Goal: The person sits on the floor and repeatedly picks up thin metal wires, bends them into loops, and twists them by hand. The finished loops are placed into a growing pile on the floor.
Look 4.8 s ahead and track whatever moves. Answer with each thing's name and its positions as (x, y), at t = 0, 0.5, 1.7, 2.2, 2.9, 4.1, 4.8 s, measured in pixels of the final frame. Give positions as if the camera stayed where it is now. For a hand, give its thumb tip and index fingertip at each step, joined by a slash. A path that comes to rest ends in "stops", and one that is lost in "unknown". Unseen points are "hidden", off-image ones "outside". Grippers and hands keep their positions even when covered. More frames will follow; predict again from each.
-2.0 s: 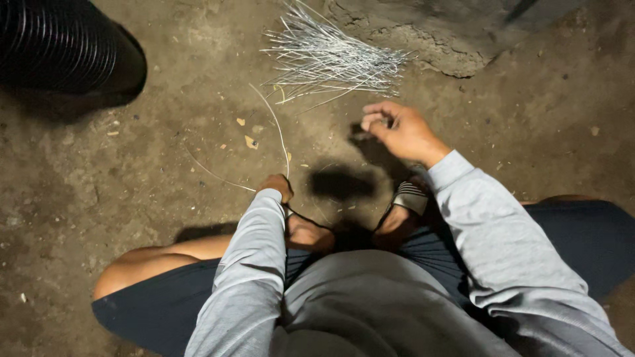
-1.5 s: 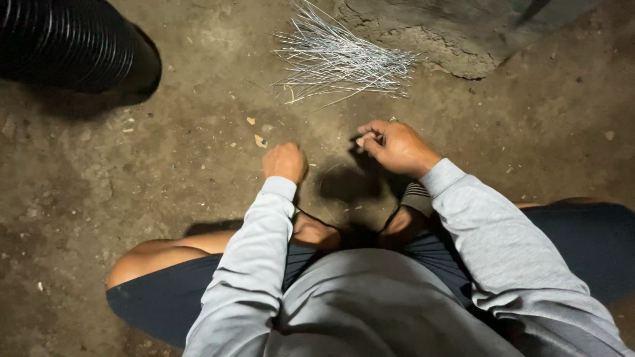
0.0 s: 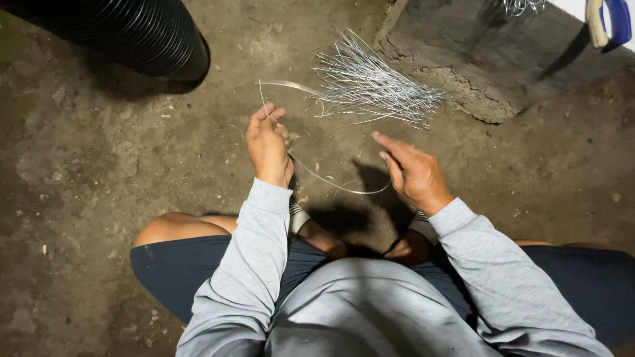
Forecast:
single thin metal wire: (342, 188) (334, 210) (369, 151) (338, 172) (329, 153) (365, 128) (348, 159)
left hand: (270, 116)/(271, 104) (298, 115)/(304, 108) (366, 148)/(367, 142) (320, 124)/(330, 117) (237, 103)/(247, 95) (333, 129)/(324, 124) (374, 158)/(373, 156)
right hand: (383, 156)/(377, 135) (356, 194)/(346, 189) (378, 153)/(376, 133) (343, 185)/(344, 172) (393, 168)/(394, 161) (401, 149)/(398, 150) (384, 163)/(381, 165)

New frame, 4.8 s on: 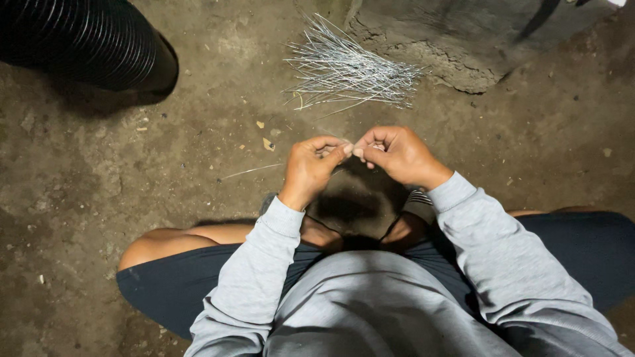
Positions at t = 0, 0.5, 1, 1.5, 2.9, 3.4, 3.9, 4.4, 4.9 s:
single thin metal wire: (322, 154) (321, 154) (320, 161) (339, 138) (257, 111) (301, 80) (348, 150) (361, 148) (395, 142)
left hand: (348, 149)/(348, 146) (345, 148)/(345, 147) (347, 153)/(339, 157) (342, 148)/(339, 156) (351, 158)/(349, 154) (349, 156)/(347, 164) (343, 157)/(335, 141) (354, 152)/(352, 147) (361, 163)/(353, 167)
right hand: (359, 152)/(357, 154) (361, 150)/(361, 156) (355, 155)/(359, 158) (361, 157)/(358, 148) (368, 149)/(365, 156) (363, 154)/(360, 155) (362, 157)/(364, 153) (373, 148)/(379, 156) (463, 104)/(457, 107)

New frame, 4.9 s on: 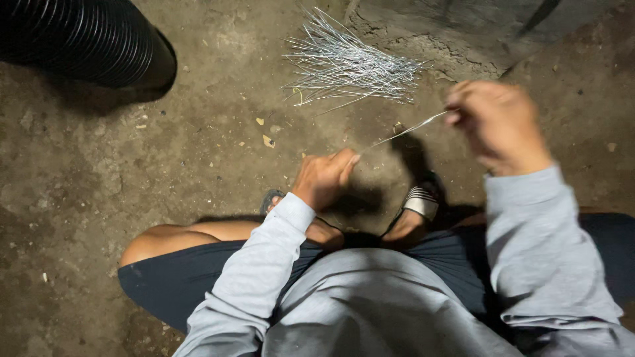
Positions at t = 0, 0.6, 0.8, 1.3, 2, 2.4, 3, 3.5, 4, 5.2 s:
single thin metal wire: (392, 138) (376, 112) (364, 108) (375, 73) hidden hidden hidden hidden hidden hidden
bundle of looped silver wires: (354, 66) (354, 66) (354, 66) (354, 66) (364, 58) (359, 73) (352, 73) (291, 75) (330, 127) (321, 136)
left hand: (358, 160)/(349, 163) (318, 143)/(313, 139) (308, 138)/(304, 133) (316, 72)/(302, 15) (319, 68)/(317, 14) (322, 73)/(323, 27) (319, 77)/(318, 52) (332, 83)/(316, 62) (346, 126)/(341, 121) (337, 137)/(330, 137)
right hand: (461, 98)/(454, 101) (461, 82)/(456, 87) (438, 83)/(432, 88) (436, 59)/(432, 61) (384, 79)/(390, 41) (377, 93)/(385, 67) (370, 100)/(372, 79) (329, 128)/(326, 104) (347, 149)/(345, 101) (319, 165)/(330, 121)

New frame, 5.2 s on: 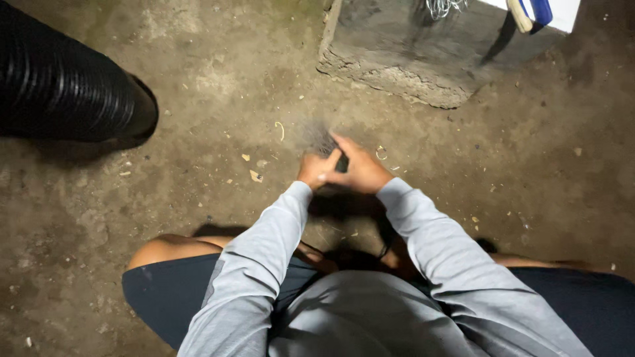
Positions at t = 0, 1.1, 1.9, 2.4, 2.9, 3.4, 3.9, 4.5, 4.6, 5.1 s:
bundle of looped silver wires: (323, 149) (309, 111) (312, 92) (320, 92) (323, 96) stops
left hand: (339, 150)/(332, 150) (328, 93)/(328, 93) (324, 120)/(331, 89) (319, 118)/(325, 90) (325, 118)/(332, 97) (326, 121)/(337, 92) (331, 123)/(332, 92) (330, 122)/(329, 87) (331, 121)/(328, 86) (324, 124)/(330, 91)
right hand: (322, 176)/(333, 134) (334, 160)/(327, 141) (368, 117)/(355, 124) (368, 120)/(359, 121) (358, 138)/(358, 140) (362, 141)/(356, 139) (364, 131)/(364, 136) (368, 123)/(368, 131) stops

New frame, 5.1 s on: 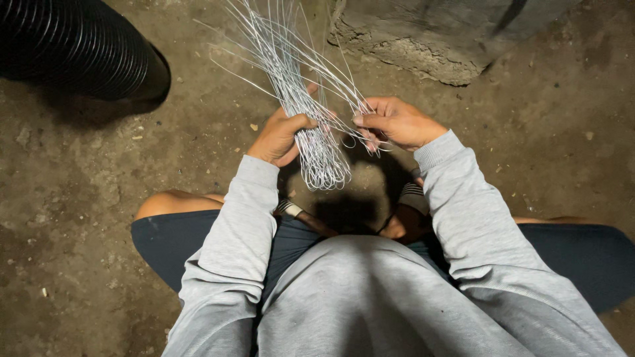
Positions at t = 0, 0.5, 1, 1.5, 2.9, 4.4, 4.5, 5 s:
left hand: (311, 124)/(317, 89) (305, 121)/(312, 86) (313, 128)/(321, 94) (314, 126)/(325, 96) (321, 122)/(323, 105) (324, 117)/(318, 88) (328, 120)/(325, 97) (325, 122)/(328, 106)
right hand: (356, 121)/(359, 127) (364, 129)/(349, 121) (346, 135)/(342, 134) (353, 130)/(353, 137) (343, 135)/(345, 140) (351, 124)/(353, 135) (347, 129)/(351, 135) (345, 130)/(345, 134)

